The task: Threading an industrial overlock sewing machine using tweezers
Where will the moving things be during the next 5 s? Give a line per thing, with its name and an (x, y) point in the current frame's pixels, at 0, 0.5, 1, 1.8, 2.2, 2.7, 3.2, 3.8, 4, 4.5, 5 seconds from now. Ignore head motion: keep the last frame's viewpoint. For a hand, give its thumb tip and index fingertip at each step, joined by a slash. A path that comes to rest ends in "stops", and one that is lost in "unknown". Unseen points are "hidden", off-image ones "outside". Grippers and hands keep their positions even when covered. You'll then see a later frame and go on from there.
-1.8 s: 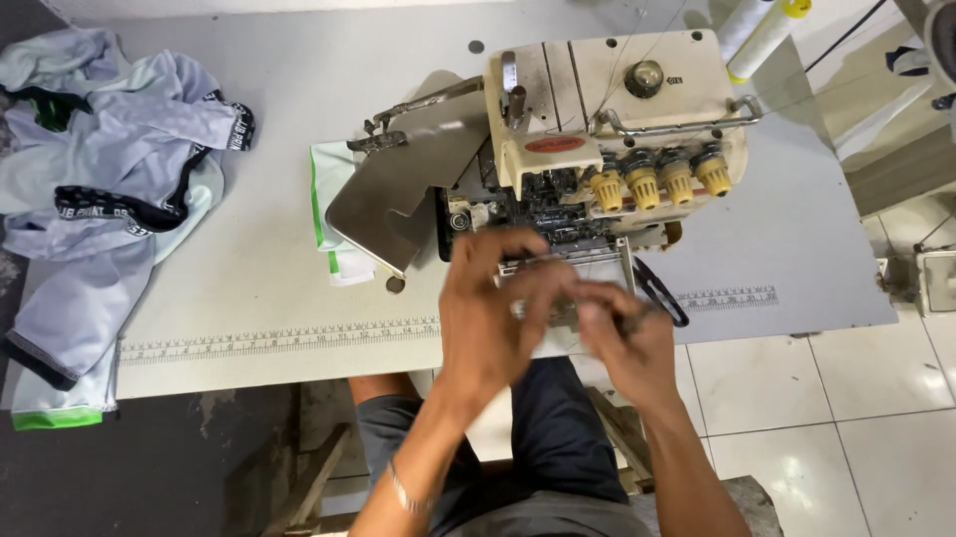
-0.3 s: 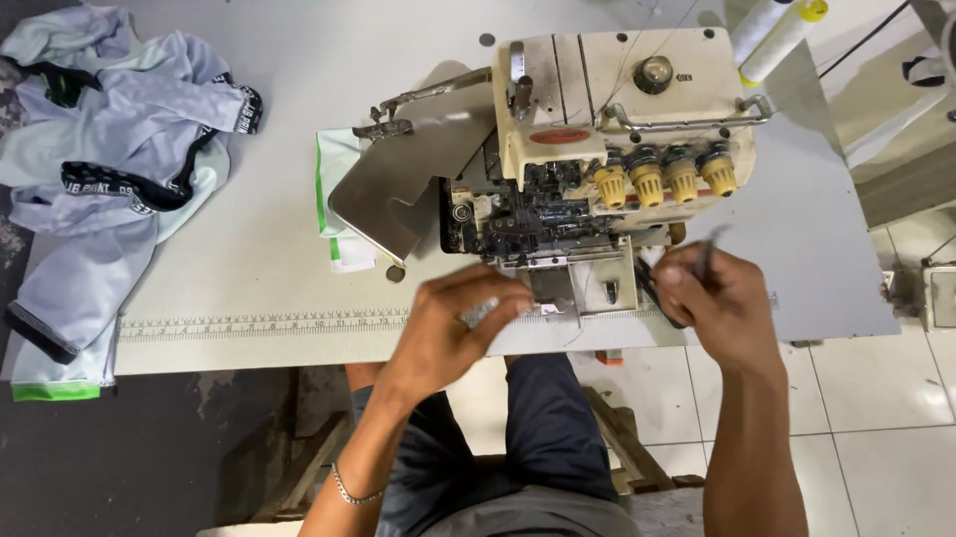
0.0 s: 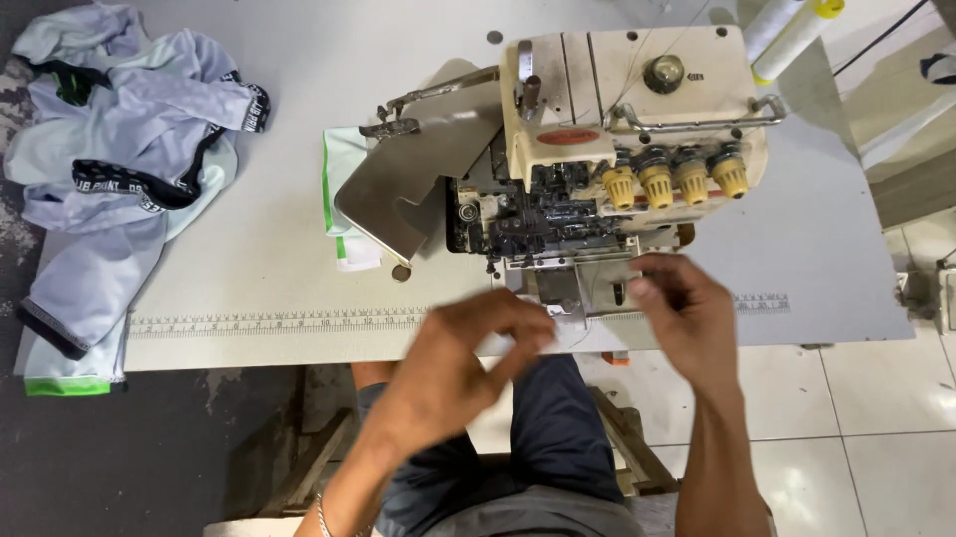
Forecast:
metal tweezers: (707, 269) (694, 277) (699, 258) (742, 281) stops
black thread snips: (672, 295) (672, 295) (672, 295) (672, 295) (672, 295) (672, 295) (672, 295) (672, 295) (672, 295) (670, 292) (683, 269)
thin white thread: (578, 327) (580, 306) (520, 295) (542, 320) hidden hidden hidden hidden (535, 267) (584, 316) (588, 308)
left hand: (548, 348)/(557, 335) (245, 430)/(240, 440) (508, 283)/(502, 286) (539, 324)/(534, 309) (475, 377)/(476, 354) (355, 184)/(328, 153) (577, 250)/(578, 234) (556, 306)/(555, 288) (530, 281)/(531, 271) (555, 330)/(558, 295) (587, 327)/(593, 281)
right hand: (631, 284)/(628, 276) (665, 273)/(665, 259) (691, 264)/(696, 247) (517, 354)/(522, 342) (574, 261)/(573, 251) (563, 222)/(562, 233) (570, 290)/(559, 287) (580, 257)/(572, 250) (561, 294)/(551, 287) (657, 302)/(676, 285) (694, 280)/(691, 261)

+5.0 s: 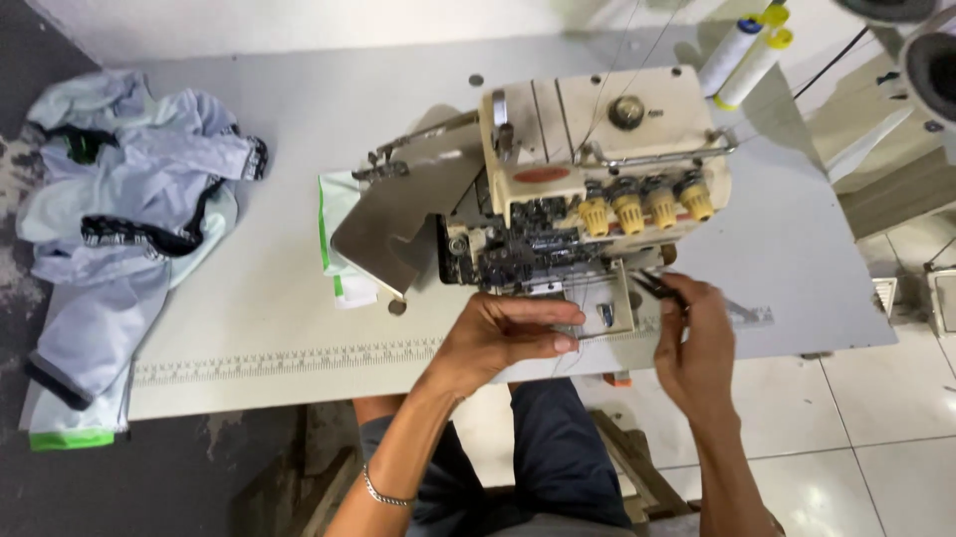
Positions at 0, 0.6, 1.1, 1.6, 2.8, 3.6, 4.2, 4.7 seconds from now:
metal tweezers: (735, 307) (735, 307) (735, 307) (735, 307) (698, 270) (616, 330) (604, 323) (606, 318)
black thread snips: (660, 289) (617, 312) (621, 308) hidden (671, 337) stops
left hand: (573, 350)/(576, 305) (581, 354)/(589, 291) (577, 348)/(585, 281) (559, 363)/(570, 302) (558, 330)/(557, 316) (565, 327)/(563, 310) (571, 324)/(569, 309) (571, 320)/(568, 306)
right hand: (674, 298)/(669, 281) (601, 314)/(604, 302) (607, 313)/(610, 301) (581, 319)/(583, 308) (699, 277)/(709, 272) (624, 342)/(622, 330) (619, 328)/(612, 327) (621, 322)/(613, 320)

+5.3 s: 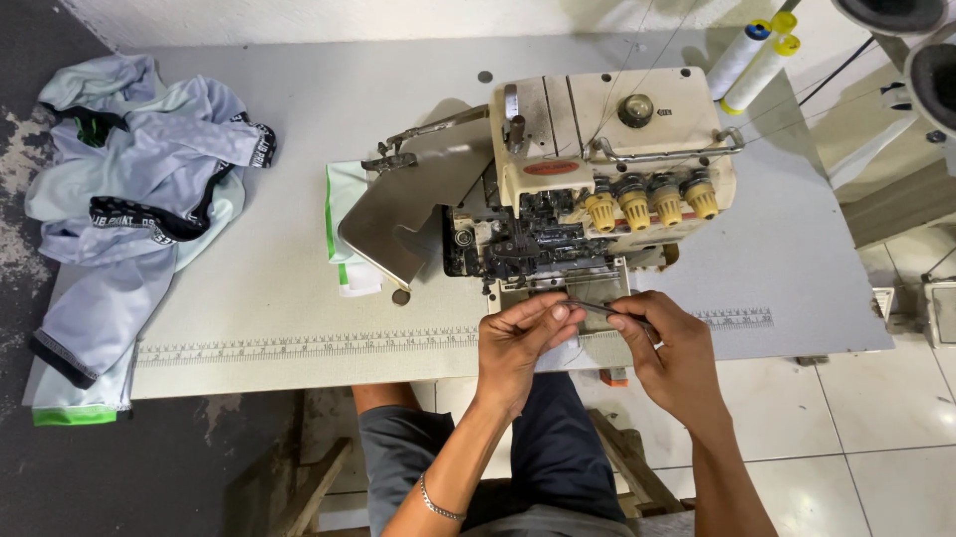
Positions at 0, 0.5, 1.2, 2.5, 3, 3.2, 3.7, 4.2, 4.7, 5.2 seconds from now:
metal tweezers: (606, 310) (601, 296) (595, 281) (590, 273) (590, 271) (590, 271) (591, 272) (588, 272) (585, 272) (592, 293)
left hand: (569, 311)/(566, 295) (523, 316)/(523, 294) (520, 320)/(522, 308) (528, 317)/(528, 303) (539, 298)/(518, 260) (534, 299)/(519, 259) (531, 300)/(518, 259) (522, 296)/(517, 259) (518, 294)/(518, 259) (531, 297)/(530, 267)
right hand: (616, 317)/(611, 315) (690, 279)/(686, 281) (607, 293)/(605, 293) (614, 293)/(605, 295) (611, 291)/(601, 287) (610, 291)/(601, 285) (611, 289)/(600, 283) (604, 284)/(602, 285) (599, 282)/(601, 286) (611, 297)/(601, 297)

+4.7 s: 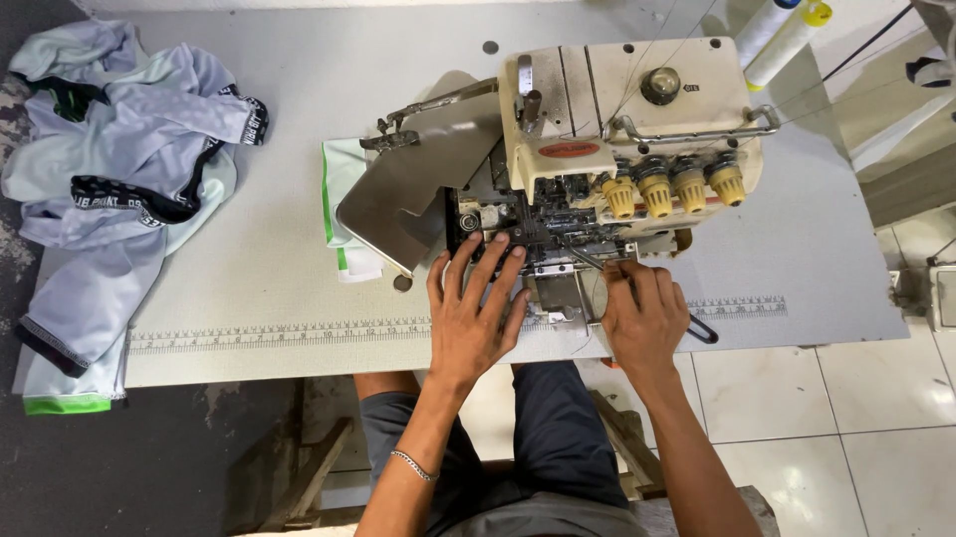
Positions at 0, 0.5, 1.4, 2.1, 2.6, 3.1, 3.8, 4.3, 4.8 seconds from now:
metal tweezers: (596, 263) (604, 284) (670, 309) (607, 323) (598, 321) (602, 313) (666, 268) (608, 262) (605, 261)
left hand: (525, 285)/(526, 248) (539, 288)/(539, 257) (557, 296)/(565, 302) (556, 290)/(562, 295) (550, 291)/(567, 302) (558, 289)/(580, 295) (464, 298)/(504, 300) (468, 300)/(500, 307) (477, 303)/(502, 300)
right hand: (609, 271)/(610, 275) (621, 287)/(611, 287) (681, 322)/(687, 315) (614, 332)/(627, 321) (612, 334)/(617, 324) (626, 323)/(624, 316) (678, 281)/(671, 277) (621, 275)/(609, 266) (629, 272)/(616, 267)

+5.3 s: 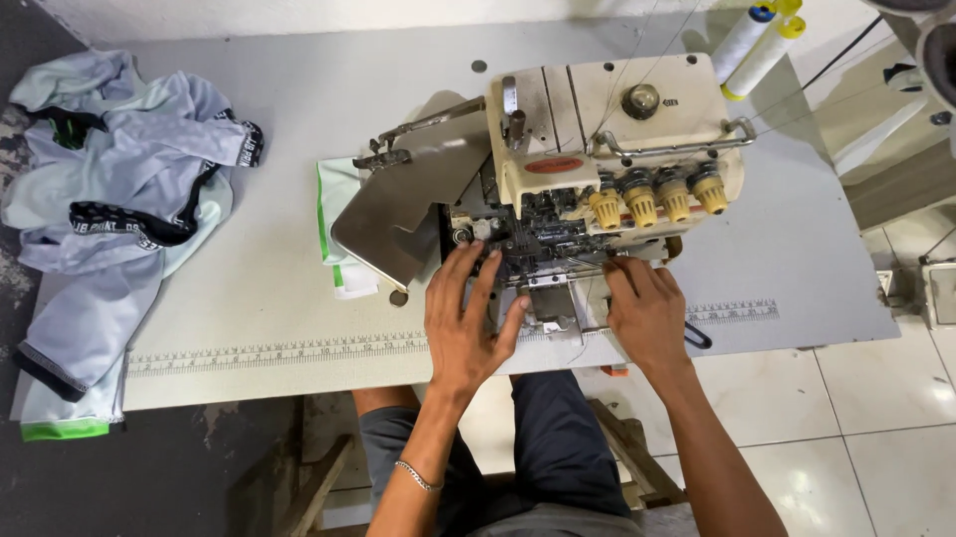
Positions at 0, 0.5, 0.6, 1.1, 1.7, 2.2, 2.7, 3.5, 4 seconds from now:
right hand: (621, 277)/(607, 270) (620, 275)/(607, 274) (619, 276)/(607, 274) (619, 275)/(605, 272) (619, 275)/(605, 272) (628, 283)/(617, 278) (615, 274)/(603, 271) (619, 276)/(605, 275) (636, 291)/(607, 278)

